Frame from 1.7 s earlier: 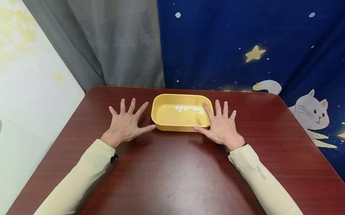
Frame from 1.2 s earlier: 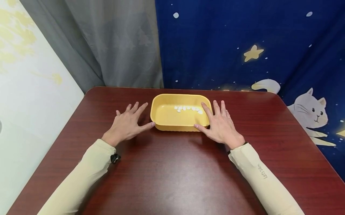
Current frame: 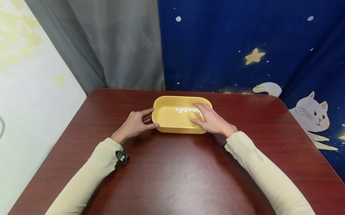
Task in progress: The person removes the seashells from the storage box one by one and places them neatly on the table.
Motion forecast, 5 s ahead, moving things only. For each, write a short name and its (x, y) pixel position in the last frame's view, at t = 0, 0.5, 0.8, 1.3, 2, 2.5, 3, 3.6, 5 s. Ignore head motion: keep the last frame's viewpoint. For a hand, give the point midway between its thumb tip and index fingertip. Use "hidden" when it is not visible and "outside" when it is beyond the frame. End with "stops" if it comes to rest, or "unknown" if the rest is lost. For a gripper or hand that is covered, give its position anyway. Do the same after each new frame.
white round seashell: (195, 110) hidden hidden hidden hidden (193, 116) (192, 118) (189, 121) (181, 135)
right hand: (189, 111) (187, 111) (185, 111) (191, 114) (193, 114) (190, 117) (190, 118) (187, 122) (179, 135)

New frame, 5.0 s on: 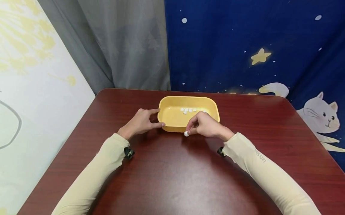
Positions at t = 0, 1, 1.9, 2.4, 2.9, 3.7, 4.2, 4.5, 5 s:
white round seashell: (187, 134) (173, 146) (167, 145) stops
right hand: (184, 135) (170, 146) (163, 145) (164, 144) (165, 144) (174, 142) (187, 125) (195, 115) (200, 114)

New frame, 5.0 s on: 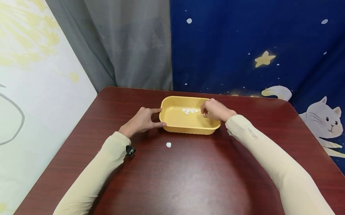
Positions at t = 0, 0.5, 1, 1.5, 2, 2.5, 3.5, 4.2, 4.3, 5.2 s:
small pinkish seashell: hidden hidden hidden hidden (204, 117) (203, 119) (194, 127) (186, 134) (185, 137) (176, 145)
right hand: (202, 115) (201, 114) (200, 115) (203, 114) (202, 117) (201, 119) (191, 127) (182, 136) (180, 139) (173, 146)

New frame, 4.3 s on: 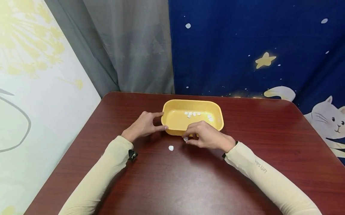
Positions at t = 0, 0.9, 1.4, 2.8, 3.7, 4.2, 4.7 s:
small pinkish seashell: (186, 139) (178, 148) stops
right hand: (182, 141) (175, 149) (174, 150) (195, 124) (208, 119) stops

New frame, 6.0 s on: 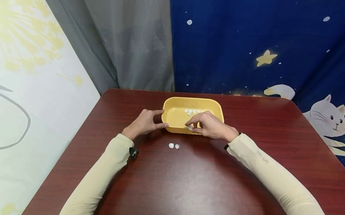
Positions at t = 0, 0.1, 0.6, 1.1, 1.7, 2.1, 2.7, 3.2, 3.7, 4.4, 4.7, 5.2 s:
white oval seashell: (190, 127) (190, 128) (186, 138) (185, 146) stops
right hand: (186, 129) (186, 130) (183, 141) (184, 149) (183, 149) (184, 149) (187, 146) (191, 135) (196, 124) (204, 114) (205, 114) (207, 114)

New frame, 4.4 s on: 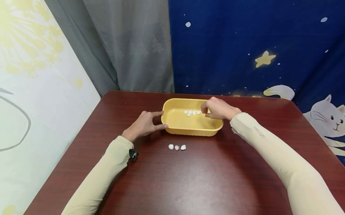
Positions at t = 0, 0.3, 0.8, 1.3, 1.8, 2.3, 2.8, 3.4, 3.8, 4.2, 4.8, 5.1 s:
cream seashell: hidden hidden hidden hidden hidden hidden (198, 123) (201, 126) (200, 133) (198, 142) (193, 149) (192, 148)
right hand: (203, 115) (204, 114) (206, 114) (207, 114) (206, 114) (202, 117) (196, 123) (197, 126) (197, 133) (195, 142) (192, 148) (192, 148)

